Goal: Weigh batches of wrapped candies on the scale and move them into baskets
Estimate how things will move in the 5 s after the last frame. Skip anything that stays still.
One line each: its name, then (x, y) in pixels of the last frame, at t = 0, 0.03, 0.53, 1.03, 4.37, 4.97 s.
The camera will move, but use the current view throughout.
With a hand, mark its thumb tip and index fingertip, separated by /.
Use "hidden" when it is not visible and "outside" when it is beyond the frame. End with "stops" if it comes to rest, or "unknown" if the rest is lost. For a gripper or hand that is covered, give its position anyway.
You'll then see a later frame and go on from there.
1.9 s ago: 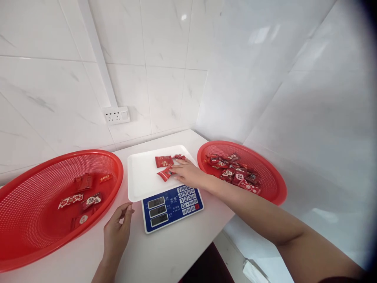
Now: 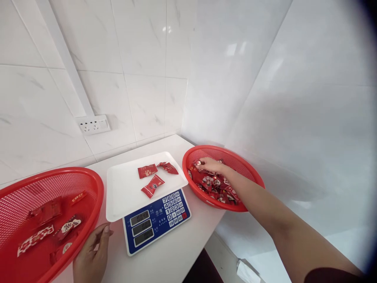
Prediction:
right hand: (198, 167)/(199, 168) (198, 165)/(200, 166) (172, 174)/(175, 174) (153, 191)/(152, 186) (197, 181)/(199, 179) (196, 157)/(199, 158)

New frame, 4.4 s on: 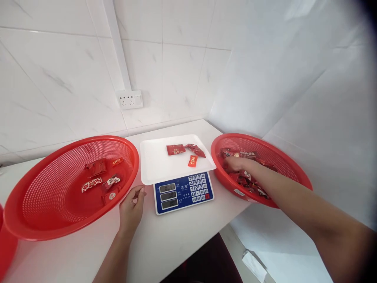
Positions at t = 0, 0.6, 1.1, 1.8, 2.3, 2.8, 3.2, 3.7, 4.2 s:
dark red candy with white label: hidden (229, 139) (191, 138) (203, 211) (181, 221) (171, 211) (173, 212) (183, 225) hidden
red candy packet with black and white print: hidden (236, 153) (182, 157) stops
left hand: (144, 190)/(144, 189) (145, 190)/(143, 189) (143, 190)/(143, 189) (156, 203)/(157, 197) (180, 216)/(179, 219) (166, 203)/(166, 207) (169, 205)/(169, 208) (183, 219)/(181, 224) (181, 218)/(181, 219)
right hand: (224, 167)/(226, 165) (229, 142)/(232, 143) (193, 141)/(197, 142) (207, 212)/(204, 206) (185, 223)/(187, 229) (192, 166)/(193, 150) (191, 202)/(186, 190) (184, 227)/(191, 239) (209, 199)/(205, 202)

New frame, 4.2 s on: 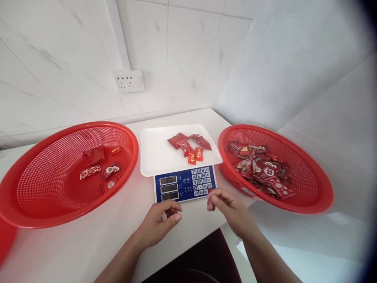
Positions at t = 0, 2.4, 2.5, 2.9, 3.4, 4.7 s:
red candy packet with black and white print: (186, 148) (186, 148) (186, 148) (186, 148) (186, 148) (171, 144)
red plastic basket: (6, 240) hidden (30, 237) (41, 228) (46, 200) (46, 200)
right hand: (213, 196)/(208, 199) (190, 227)/(193, 234) (191, 227)/(193, 234) (189, 227)/(192, 233) (186, 227)/(189, 232) (189, 226)/(192, 234)

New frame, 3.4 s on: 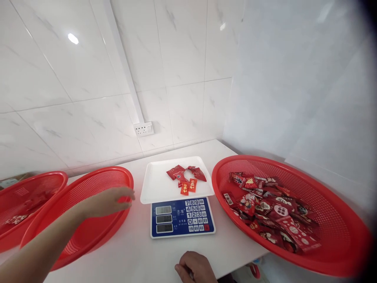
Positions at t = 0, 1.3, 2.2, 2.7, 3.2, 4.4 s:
dark red candy packet: (197, 173) (197, 173) (197, 173) (197, 173) (197, 173) (168, 159)
small orange-red candy: (193, 185) (193, 185) (193, 185) (186, 184) (171, 179) (96, 212)
small orange-red candy: (185, 188) (185, 188) (185, 188) (182, 192) (164, 186) hidden
red candy packet with black and white print: (181, 179) (171, 175) (105, 229) stops
left hand: (134, 200)/(138, 198) (171, 180)/(169, 174) (156, 253)/(160, 244) (149, 247)/(154, 241) (150, 252)/(157, 251) (150, 245)/(157, 245)
right hand: (176, 265)/(181, 274) (177, 264)/(182, 276) (189, 184)/(191, 179) (183, 187)/(181, 182) (164, 183)/(162, 182) (165, 159)/(163, 160)

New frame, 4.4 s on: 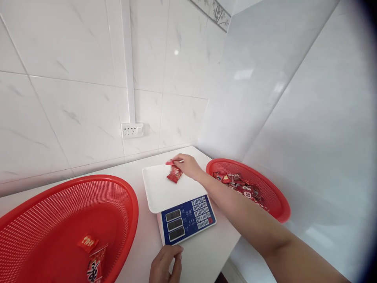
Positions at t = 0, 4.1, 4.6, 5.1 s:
right hand: (175, 162)/(171, 163) (243, 182)/(243, 181) (245, 176)/(246, 175) (231, 169)/(230, 168)

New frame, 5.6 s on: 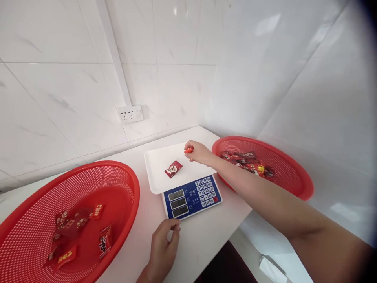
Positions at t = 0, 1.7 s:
small orange-red candy: (188, 150) (173, 158)
right hand: (185, 156)/(184, 152) (251, 157)/(251, 154)

